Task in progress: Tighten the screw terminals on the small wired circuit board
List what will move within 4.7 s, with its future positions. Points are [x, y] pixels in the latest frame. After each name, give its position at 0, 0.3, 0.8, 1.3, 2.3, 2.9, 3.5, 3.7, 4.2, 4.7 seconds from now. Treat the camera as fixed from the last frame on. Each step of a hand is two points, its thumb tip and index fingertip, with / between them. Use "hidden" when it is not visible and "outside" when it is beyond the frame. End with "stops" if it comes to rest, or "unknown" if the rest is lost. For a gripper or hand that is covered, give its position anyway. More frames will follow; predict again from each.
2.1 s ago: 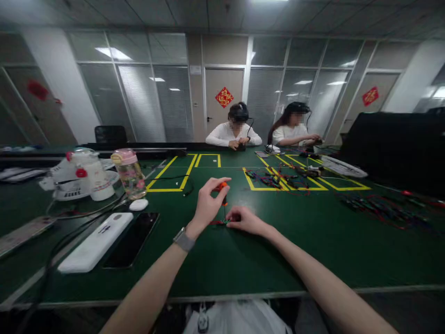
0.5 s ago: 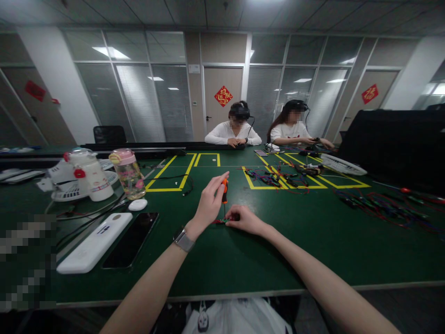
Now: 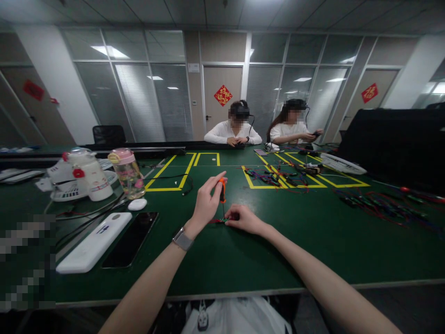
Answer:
right hand: [226, 224]/[225, 221] [227, 224]/[225, 221] [227, 224]/[225, 220] [226, 225]/[225, 220] [222, 190]/[223, 174] [222, 192]/[227, 178] [221, 197]/[224, 187] [222, 200]/[222, 187] [221, 200]/[219, 193] [228, 225]/[225, 222]

